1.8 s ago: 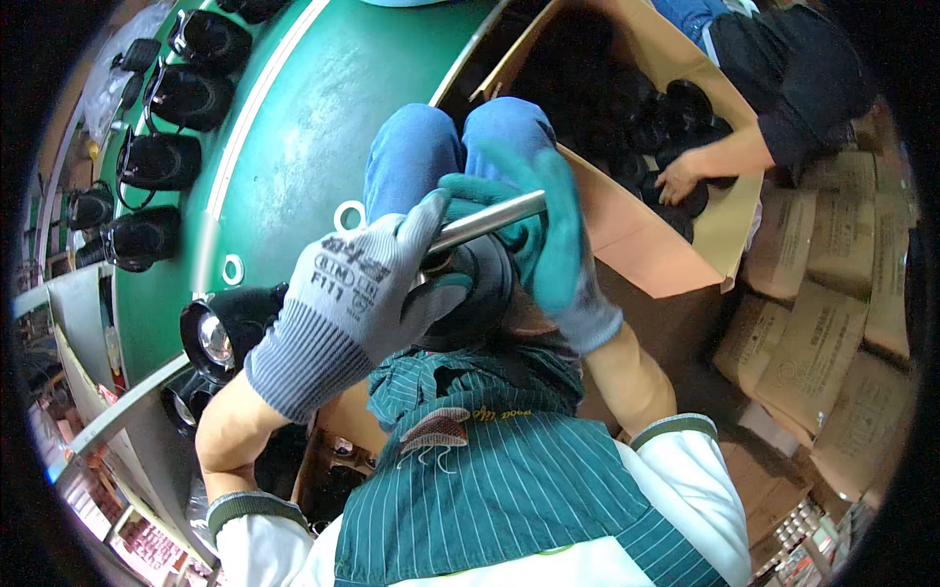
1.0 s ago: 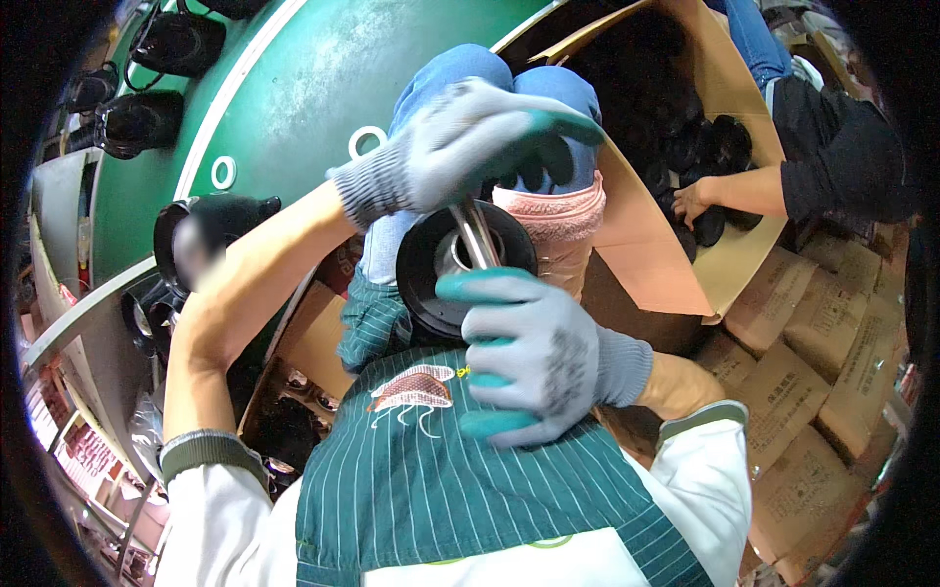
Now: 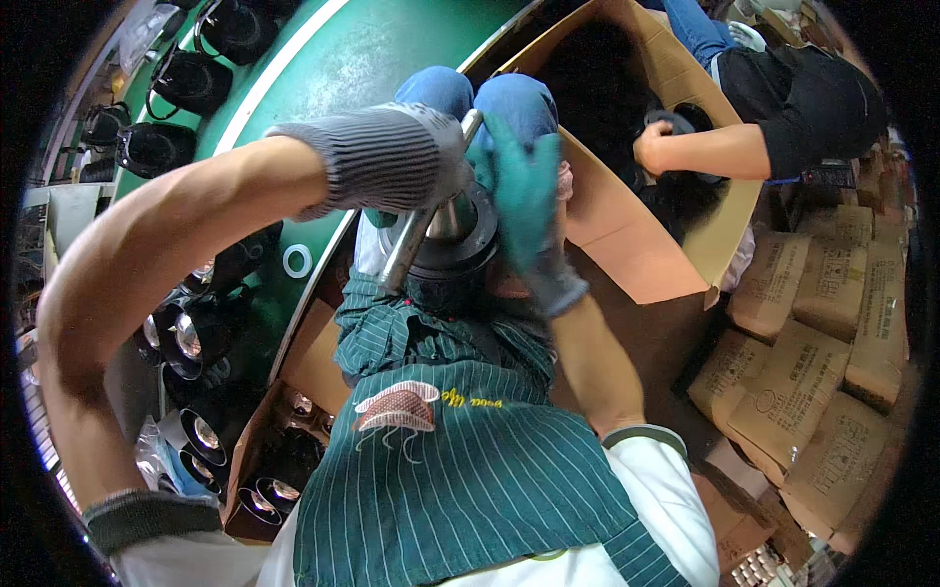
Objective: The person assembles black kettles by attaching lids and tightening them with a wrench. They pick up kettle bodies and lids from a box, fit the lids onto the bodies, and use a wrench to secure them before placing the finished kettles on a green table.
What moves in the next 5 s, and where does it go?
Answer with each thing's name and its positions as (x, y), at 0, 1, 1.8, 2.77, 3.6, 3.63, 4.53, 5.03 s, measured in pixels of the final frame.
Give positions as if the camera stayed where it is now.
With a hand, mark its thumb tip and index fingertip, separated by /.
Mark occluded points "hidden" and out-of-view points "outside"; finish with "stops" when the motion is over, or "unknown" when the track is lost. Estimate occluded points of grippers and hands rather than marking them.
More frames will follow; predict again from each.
metal T-handle wrench: (433, 213) (479, 175) (463, 224) (306, 129) (324, 156) (324, 156) (448, 168) (465, 184)
glossy black kettle body: (448, 289) (448, 289) (448, 289) (448, 289) (450, 291) (450, 292) (463, 263) (463, 263)
round black kettle lid: (448, 235) (448, 235) (448, 235) (448, 235) (456, 280) (456, 282) (467, 215) (467, 215)
left hand: (462, 177)/(413, 188) (467, 238)/(494, 156) (442, 275)/(470, 208) (317, 121)/(317, 134) (342, 168)/(317, 156) (342, 169)/(318, 157) (426, 205)/(440, 141) (446, 217)/(448, 169)
right hand: (515, 165)/(517, 132) (517, 144)/(508, 127) (520, 214)/(532, 171) (536, 256)/(568, 188) (432, 352)/(446, 291) (432, 353)/(445, 294) (556, 150)/(521, 120) (541, 124)/(514, 129)

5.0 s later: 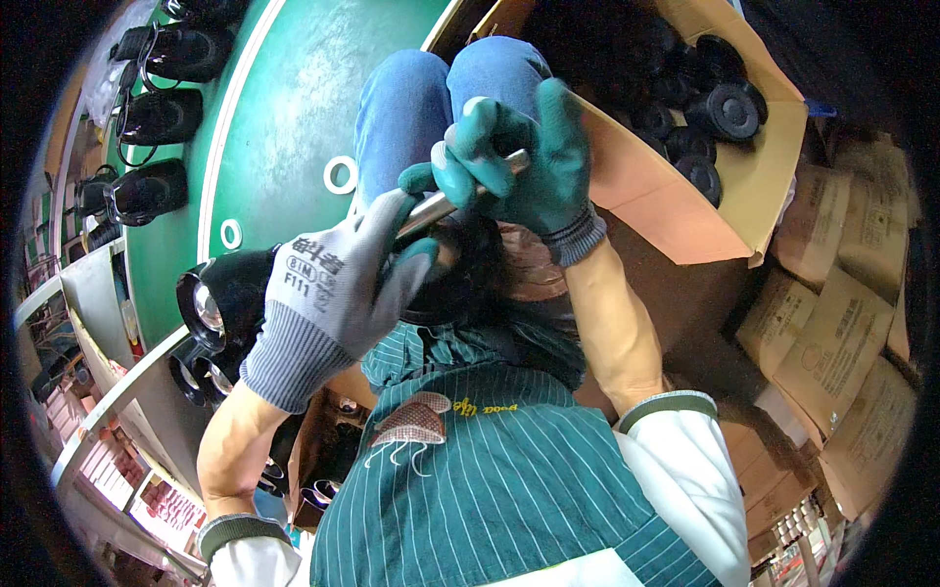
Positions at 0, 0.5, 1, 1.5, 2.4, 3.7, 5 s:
metal T-handle wrench: (421, 216) (438, 230) (450, 248) (445, 244) (442, 186) (285, 172) (280, 178)
glossy black kettle body: (455, 301) (455, 301) (455, 301) (455, 301) (455, 301) (426, 285) (444, 319)
round black kettle lid: (458, 261) (458, 261) (458, 261) (458, 261) (458, 261) (460, 279) (433, 262)
left hand: (410, 258)/(400, 199) (422, 216)/(426, 201) (428, 237)/(448, 194) (437, 230)/(457, 192) (424, 182)/(439, 143) (293, 185)/(274, 175) (390, 175)/(421, 108)
right hand: (503, 107)/(465, 129) (551, 126)/(551, 196) (574, 188)/(571, 244) (585, 192)/(582, 254) (594, 152)/(523, 107) (525, 311)/(542, 231) (610, 173)/(511, 156)

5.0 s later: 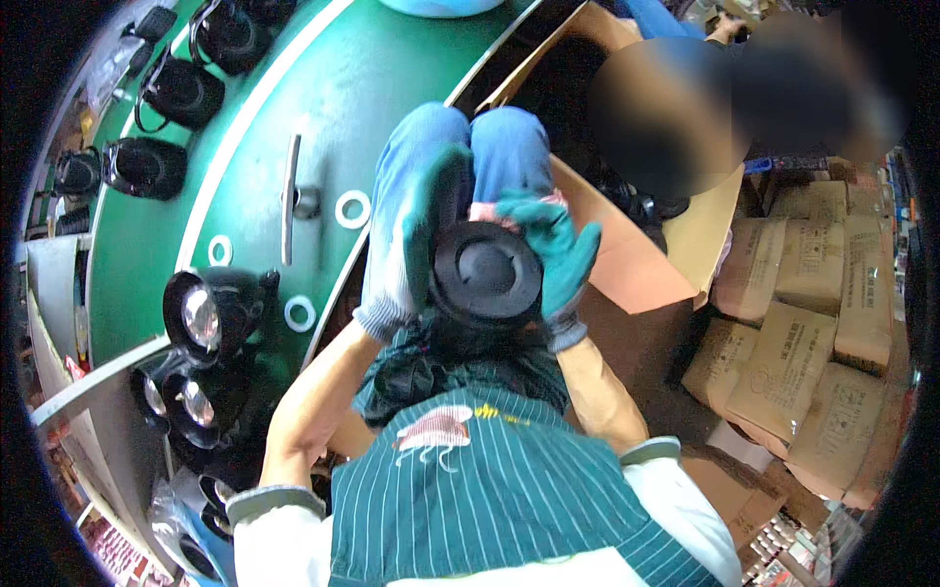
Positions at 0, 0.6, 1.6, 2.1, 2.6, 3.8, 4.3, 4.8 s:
glossy black kettle body: (473, 332) (476, 320) (436, 328) (453, 322) (521, 242) (481, 235) (538, 220) (560, 231)
round black kettle lid: (486, 271) (474, 265) (414, 272) (450, 252) (635, 234) (644, 221) (670, 190) (694, 159)
left hand: (447, 201)/(467, 154) (456, 287)/(446, 210) (283, 246)/(343, 183) (438, 292)/(377, 205) (398, 323)/(363, 238) (366, 305)/(346, 231) (408, 310)/(360, 149) (418, 265)/(432, 213)
right hand: (599, 220)/(521, 205) (567, 190)/(467, 187) (475, 179)/(416, 191) (469, 322)/(430, 196) (653, 211)/(593, 173) (660, 191)/(588, 132) (683, 178)/(646, 109) (702, 178)/(656, 97)

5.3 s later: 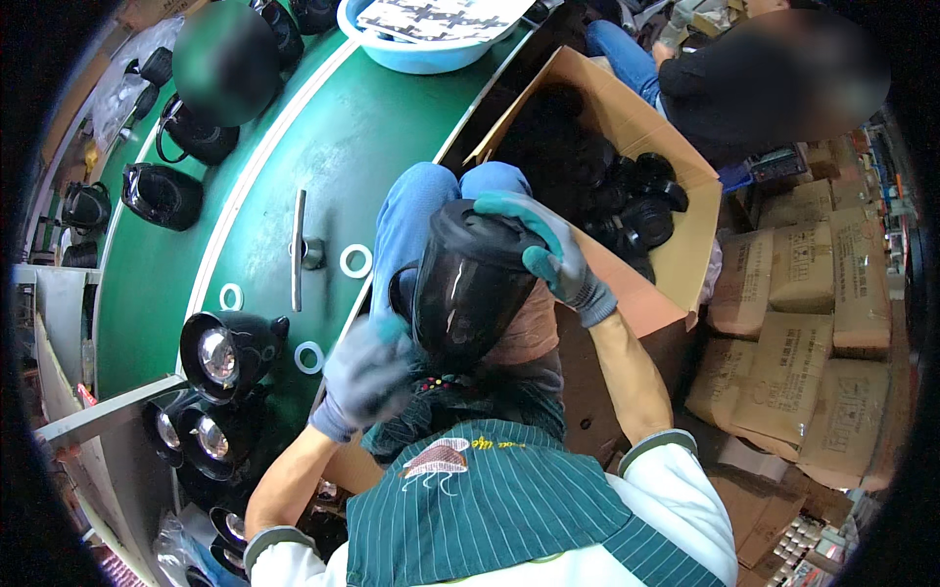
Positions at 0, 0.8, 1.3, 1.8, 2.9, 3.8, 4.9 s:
glossy black kettle body: (467, 298) (473, 342) (479, 345) (567, 307) (494, 305) (475, 314) (480, 305)
round black kettle lid: (489, 232) (487, 284) (500, 317) hidden (560, 267) (545, 263) (577, 308)
left hand: (398, 382)/(411, 356) (402, 222)/(427, 188) (407, 263)/(416, 226) (470, 384)/(507, 351) (410, 309)/(455, 294) (404, 319)/(447, 304) (403, 308)/(432, 289)
right hand: (528, 262)/(490, 203) (569, 228)/(496, 211) (506, 368)/(485, 268) (663, 252)/(597, 234) (555, 313)/(572, 228) (545, 246)/(524, 213) (563, 373)/(586, 231)

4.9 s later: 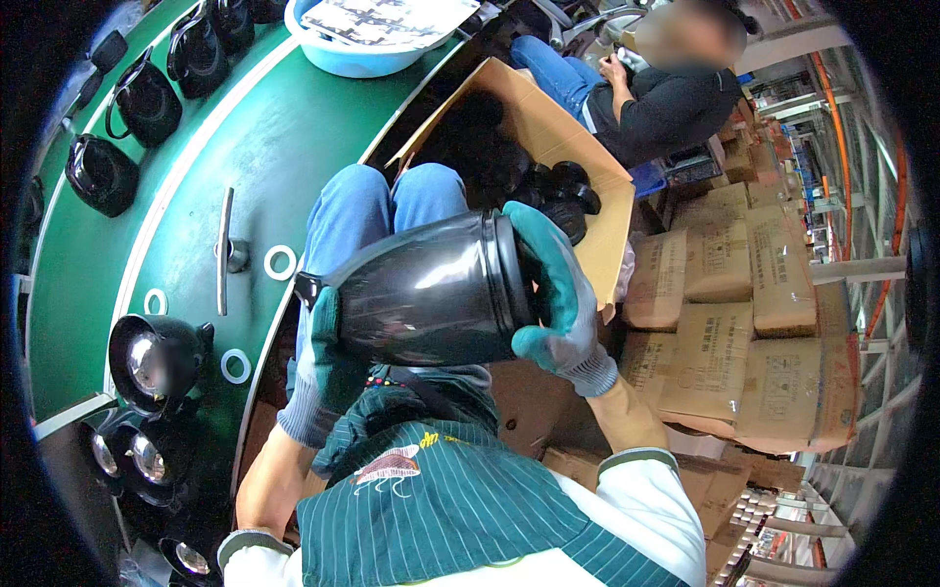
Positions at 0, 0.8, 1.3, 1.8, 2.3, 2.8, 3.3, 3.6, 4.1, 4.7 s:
glossy black kettle body: (414, 293) (398, 260) (399, 262) (339, 246) (333, 270) (371, 262) (375, 271) (423, 269) (465, 233) (390, 288)
round black kettle lid: (514, 285) (509, 243) (504, 245) (440, 236) (429, 271) (486, 267) (477, 267) (512, 244) (574, 205) (421, 214)
left hand: (334, 304)/(360, 286) (313, 310)/(335, 268) (348, 313)/(339, 273) (251, 277)/(264, 252) (265, 283)/(270, 251) (282, 261)/(281, 232) (319, 285)/(271, 174) (452, 345)/(433, 228) (430, 339)/(368, 256) (353, 367)/(340, 312)
right hand: (508, 345)/(518, 216) (526, 312)/(508, 183) (537, 323)/(509, 180) (473, 332)/(496, 173) (450, 305)/(471, 196) (491, 334)/(508, 192) (487, 243)/(423, 215) (432, 273)/(423, 220) (577, 220)/(534, 187) (410, 252)/(441, 175)

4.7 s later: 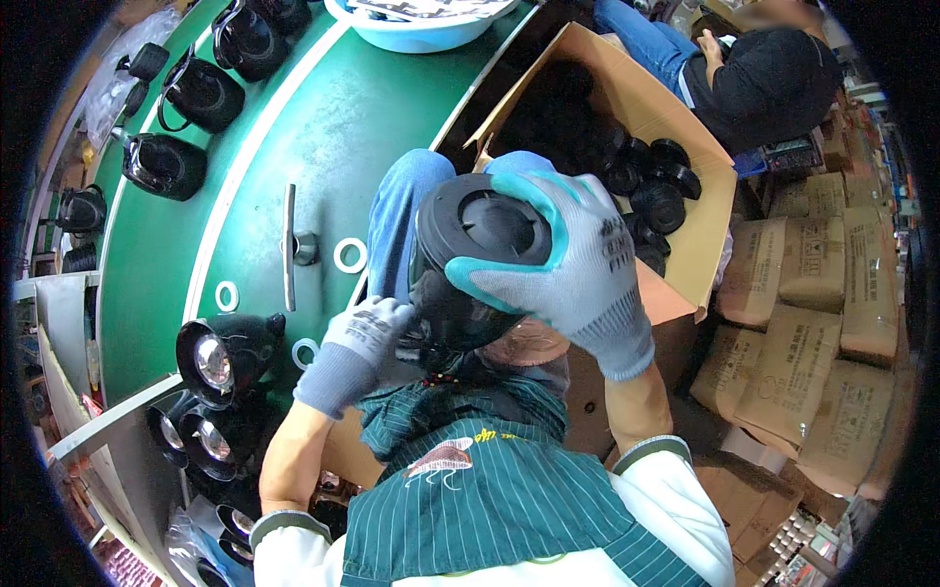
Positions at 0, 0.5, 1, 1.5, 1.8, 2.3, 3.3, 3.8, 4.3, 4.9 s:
metal T-handle wrench: (294, 248) (294, 248) (294, 248) (294, 248) (294, 248) (294, 248) (294, 248) (294, 237) (468, 261) (478, 287)
glossy black kettle body: (458, 301) (471, 295) (567, 268) (641, 309) (623, 323) (592, 359) (488, 354) (465, 349) (484, 342) (484, 342)
round black kettle lid: (488, 232) (470, 230) (612, 213) hidden hidden hidden (479, 271) (465, 286) (477, 304) (477, 304)
left hand: (420, 369)/(411, 311) (418, 324)/(389, 231) (482, 313)/(492, 240) (520, 344)/(557, 266) (493, 355)/(535, 277) (551, 356)/(631, 330) (390, 349)/(393, 313) (310, 243)/(279, 234) (450, 301)/(462, 227) (411, 209)/(435, 214)
right hand: (474, 277)/(512, 182) (490, 258)/(474, 202) (603, 237)/(595, 207) (653, 267)/(627, 242) (654, 263)/(609, 237) (637, 286)/(619, 270) (495, 351)/(478, 277) (490, 361)/(478, 295) (580, 205)/(507, 184) (560, 291)/(523, 277)

